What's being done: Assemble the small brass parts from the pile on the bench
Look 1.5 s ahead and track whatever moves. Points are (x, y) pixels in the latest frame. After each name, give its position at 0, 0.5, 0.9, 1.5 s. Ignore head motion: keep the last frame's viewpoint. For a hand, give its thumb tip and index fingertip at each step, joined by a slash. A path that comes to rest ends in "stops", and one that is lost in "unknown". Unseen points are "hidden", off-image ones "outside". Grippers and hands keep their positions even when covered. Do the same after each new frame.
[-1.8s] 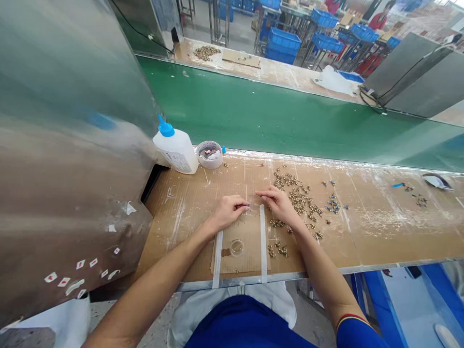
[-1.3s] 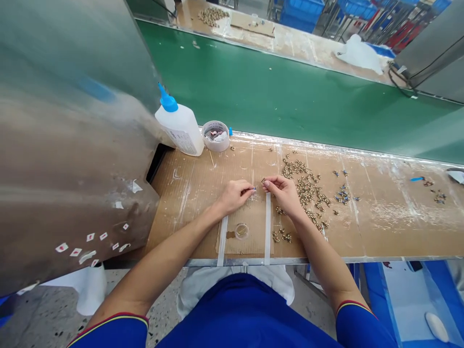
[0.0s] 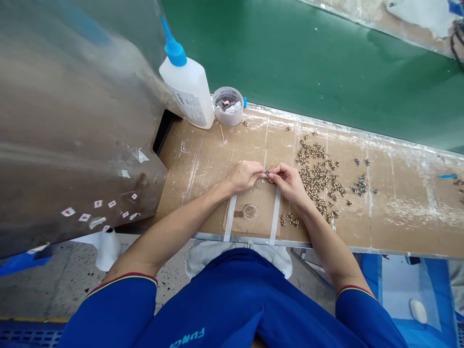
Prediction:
left hand: (264, 174)/(262, 180) (262, 175)/(259, 181) (262, 172)/(262, 178) (259, 178)/(253, 185)

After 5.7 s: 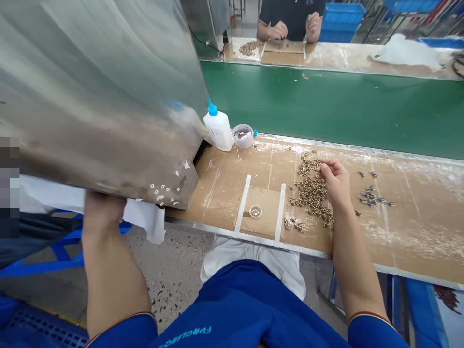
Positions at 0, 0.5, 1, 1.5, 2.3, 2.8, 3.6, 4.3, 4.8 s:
thin wooden toothpick: hidden hidden hidden (259, 207) (278, 180) (276, 181) (275, 182) (256, 205) hidden
left hand: (133, 170)/(124, 169) (233, 196)/(228, 201) (267, 183)/(265, 181) (268, 182)/(265, 182) (273, 188)/(270, 187) stops
right hand: (320, 164)/(319, 163) (267, 206)/(264, 202) (258, 207)/(255, 209) (259, 205)/(255, 211) (284, 176)/(284, 179) (279, 178)/(279, 181) (277, 180)/(277, 183) (260, 209)/(255, 209) (290, 186)/(292, 191)

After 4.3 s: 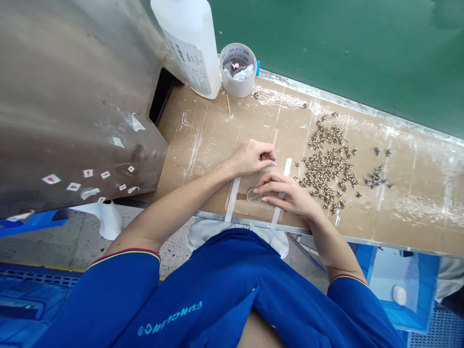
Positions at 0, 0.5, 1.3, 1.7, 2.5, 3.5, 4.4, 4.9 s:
small brass cap: hidden (295, 166) (283, 158) (282, 159) (278, 165) stops
right hand: (263, 197)/(255, 196) (296, 162)/(296, 168) (280, 161)/(282, 160) (279, 162)/(281, 162) (277, 169)/(279, 171) (279, 163)/(281, 166) (277, 163)/(280, 166) (276, 167)/(279, 172)

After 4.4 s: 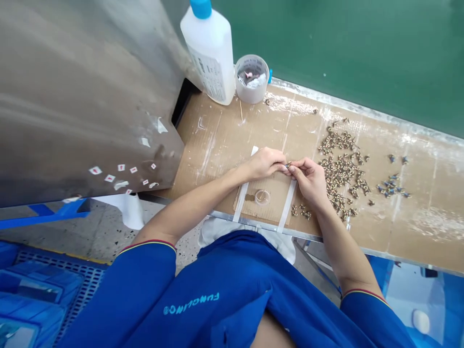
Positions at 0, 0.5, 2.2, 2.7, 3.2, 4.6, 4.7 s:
small blue-grey bead: hidden hidden hidden hidden (186, 229) (280, 156) (282, 155)
right hand: (284, 166)/(288, 169) (283, 170)/(287, 174) (418, 148)/(427, 140) (365, 148)/(374, 145) unknown

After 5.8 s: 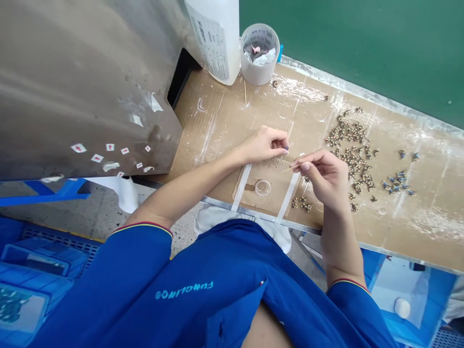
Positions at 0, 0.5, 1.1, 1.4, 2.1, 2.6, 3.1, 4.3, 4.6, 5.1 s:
thin wooden toothpick: (294, 166) (298, 149) (296, 150) (295, 150) (265, 181) hidden hidden hidden hidden hidden
small brass cap: hidden hidden hidden hidden hidden (315, 157) (311, 147) (292, 147) (289, 156) (290, 152)
small blue-grey bead: (286, 148) (287, 150) (286, 152) (286, 151) (286, 152) (288, 149) (287, 151) (288, 150) (285, 158) (286, 154)
right hand: (300, 162)/(296, 165) (311, 147)/(308, 149) (304, 149)/(301, 152) (303, 150)/(299, 154) (271, 185)/(265, 184) (318, 158)/(315, 158) (312, 148)/(309, 149) (288, 149)/(291, 152) (284, 155)/(289, 160) (287, 152)/(289, 155)

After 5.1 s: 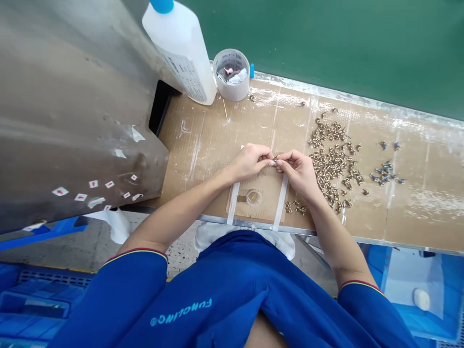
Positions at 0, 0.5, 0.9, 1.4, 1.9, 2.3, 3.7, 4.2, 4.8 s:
right hand: (272, 161)/(276, 162) (271, 163)/(277, 164) (271, 165)/(278, 168) (277, 159)/(280, 161) (274, 165)/(279, 167) (274, 164)/(280, 166) (412, 161)/(415, 160) (343, 125)/(338, 125) (327, 140)/(324, 139)

